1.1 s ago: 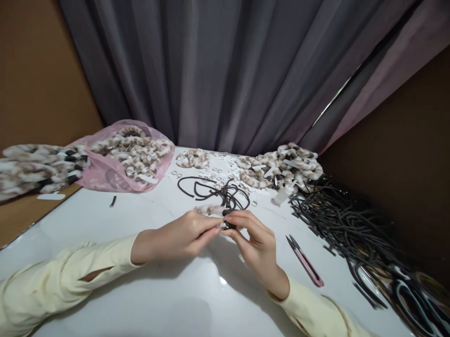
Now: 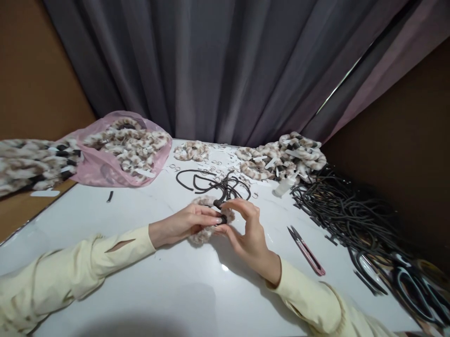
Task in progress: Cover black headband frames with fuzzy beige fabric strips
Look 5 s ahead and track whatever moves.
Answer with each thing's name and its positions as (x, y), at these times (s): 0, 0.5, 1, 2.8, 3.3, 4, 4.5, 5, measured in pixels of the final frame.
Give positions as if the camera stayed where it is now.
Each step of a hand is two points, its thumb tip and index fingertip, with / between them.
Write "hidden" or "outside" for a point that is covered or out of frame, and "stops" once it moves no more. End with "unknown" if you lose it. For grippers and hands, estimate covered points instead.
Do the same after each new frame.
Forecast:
black cord strip: (221, 219) (221, 217) (221, 217) (223, 219) (226, 220) (225, 219) (226, 216) (236, 216)
left hand: (222, 222)/(226, 222) (221, 220)/(224, 213) (221, 213)/(219, 221) unknown
right hand: (221, 223)/(230, 204) (223, 222)/(222, 204) (222, 222)/(221, 212) (230, 227)/(219, 208) (227, 220)/(220, 214) (235, 222)/(226, 219) (231, 218)/(228, 220) (249, 215)/(244, 203)

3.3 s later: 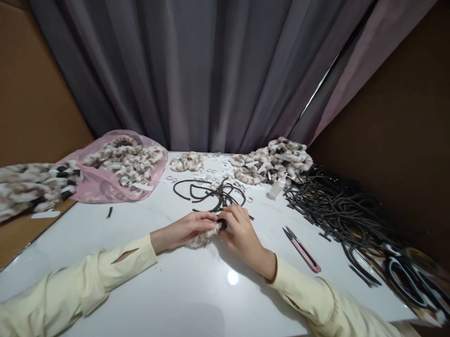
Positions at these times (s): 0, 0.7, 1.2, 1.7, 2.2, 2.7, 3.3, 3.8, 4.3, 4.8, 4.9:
fuzzy beige fabric loop: (205, 235) (203, 229) (203, 232) (201, 232) (201, 230) (199, 232) (198, 234) (201, 232) (201, 231) (188, 221) (188, 220)
black cord strip: (222, 225) (220, 224) (222, 221) (231, 221) (221, 222) (220, 229) (218, 223) (221, 213) (248, 200) (267, 202) (271, 211)
left hand: (218, 225)/(221, 221) (217, 216)/(210, 227) (219, 223)/(219, 226) (217, 222)/(218, 220) (217, 220)/(218, 222) (218, 221)/(217, 222) (217, 225)/(218, 222) (218, 225)/(217, 222) (216, 219)/(212, 219) (208, 208)/(203, 216) (212, 201)/(206, 211)
right hand: (223, 226)/(216, 220) (230, 226)/(221, 224) (226, 223)/(223, 225) (242, 218)/(236, 207) (222, 226)/(220, 222) (224, 225)/(219, 220) (224, 224)/(216, 216) (231, 211)/(226, 210) (249, 197)/(246, 187) (262, 179)/(259, 178) (262, 180)/(256, 175)

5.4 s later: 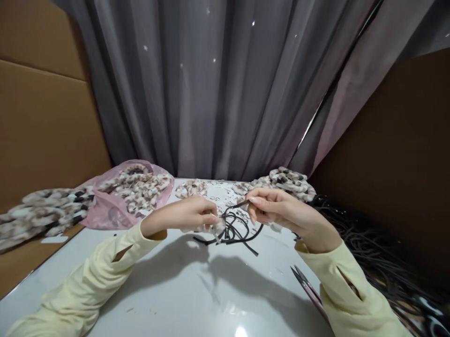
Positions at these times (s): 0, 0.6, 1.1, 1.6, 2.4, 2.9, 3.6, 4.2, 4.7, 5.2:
fuzzy beige fabric loop: (207, 227) (212, 239) (215, 234) (218, 232) (229, 231) (235, 229) (227, 215) (217, 220) (217, 216) (221, 217)
black cord strip: (256, 231) (231, 219) (237, 227) (241, 216) (245, 214) (242, 221) (222, 236) (229, 240) (224, 217) (220, 223)
left hand: (221, 220)/(214, 226) (226, 213)/(227, 213) (230, 208)/(226, 218) (239, 219)/(227, 215) (235, 223)/(226, 227) (231, 231)/(243, 217) (229, 209)/(232, 206) (223, 199)/(221, 199) (223, 200)/(221, 196) (211, 213)/(223, 207)
right hand: (252, 200)/(247, 205) (230, 213)/(228, 215) (231, 214)/(230, 216) (237, 213)/(234, 217) (248, 216)/(243, 218) (247, 206)/(242, 217) (252, 204)/(239, 203) (224, 219)/(219, 206) (220, 210)/(224, 214) (222, 223)/(229, 240)

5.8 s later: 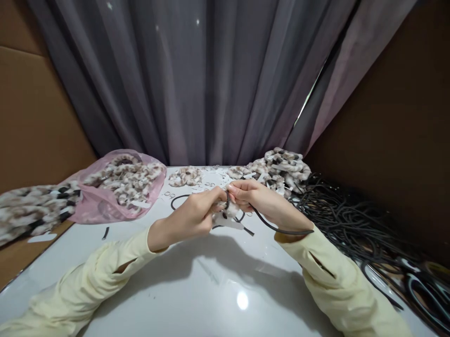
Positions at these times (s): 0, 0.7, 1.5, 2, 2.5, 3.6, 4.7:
fuzzy beige fabric loop: (224, 212) (226, 211) (222, 212) (213, 213) (206, 210) (213, 199) (215, 210)
black cord strip: (256, 213) (227, 198) (222, 197) (211, 197) (211, 189) (213, 186) (221, 195)
left hand: (210, 207)/(224, 207) (214, 204)/(223, 209) (215, 205)/(226, 202) (215, 184)/(209, 190) (211, 176)/(205, 189) (212, 186)/(216, 184) (216, 190)/(215, 197)
right hand: (225, 187)/(237, 200) (231, 188)/(228, 187) (227, 196)/(230, 205) (221, 195)/(216, 192) (217, 200)/(213, 196) (227, 205)/(228, 209) (235, 193)/(239, 203)

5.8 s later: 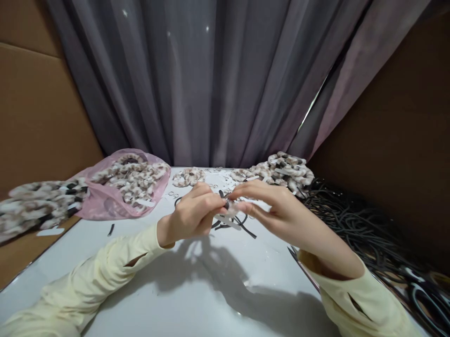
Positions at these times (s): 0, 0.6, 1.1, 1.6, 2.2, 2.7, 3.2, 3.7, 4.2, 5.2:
fuzzy beige fabric loop: (226, 214) (226, 228) (222, 210) (209, 205) (213, 203) (216, 204) (211, 222) (215, 225) (212, 211) (214, 205)
black cord strip: (227, 205) (226, 224) (224, 199) (212, 186) (212, 194) (217, 196) (220, 199) (225, 201) (216, 188) (219, 191)
left hand: (224, 206)/(228, 209) (226, 238)/(217, 236) (217, 203)/(225, 207) (211, 174)/(208, 182) (214, 181)/(211, 188) (215, 189)/(213, 199) (221, 188)/(212, 202) (230, 194)/(221, 206) (218, 181)/(210, 190) (220, 185)/(215, 192)
right hand: (236, 203)/(231, 205) (240, 221)/(229, 235) (234, 210)/(222, 206) (221, 208)/(214, 198) (214, 200)/(221, 214) (224, 206)/(220, 213) (223, 192)/(226, 199) (224, 190)/(227, 198) (231, 195)/(225, 195) (218, 197)/(214, 196)

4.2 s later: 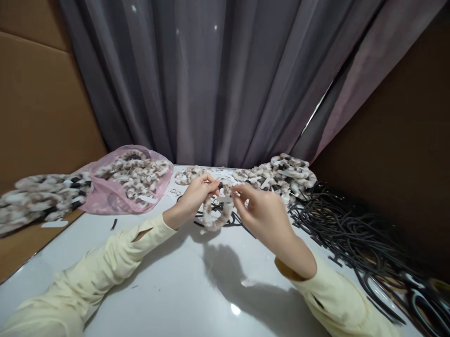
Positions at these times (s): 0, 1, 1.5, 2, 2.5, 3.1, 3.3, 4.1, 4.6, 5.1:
fuzzy beige fabric loop: (217, 209) (218, 203) (219, 205) (222, 203) (222, 204) (217, 221) (221, 218) (223, 218) (217, 203) (220, 210)
black cord strip: (221, 186) (223, 189) (224, 192) (222, 195) (223, 197) (224, 200) (226, 197) (226, 197) (219, 184) (221, 188)
left hand: (223, 180)/(215, 188) (225, 183)/(219, 190) (226, 185)/(219, 193) (222, 187)/(218, 192) (221, 190)/(220, 198) (225, 191)/(223, 198) (227, 189)/(223, 197) (229, 192)/(220, 195) (221, 180)/(213, 185) (224, 185)/(216, 188)
right hand: (236, 193)/(230, 193) (222, 195)/(218, 195) (224, 196)/(221, 204) (219, 198)/(225, 214) (220, 202)/(231, 217) (231, 194)/(228, 203) (230, 191)/(229, 199) (237, 186)/(231, 186) (234, 197)/(235, 191) (227, 214)/(219, 206)

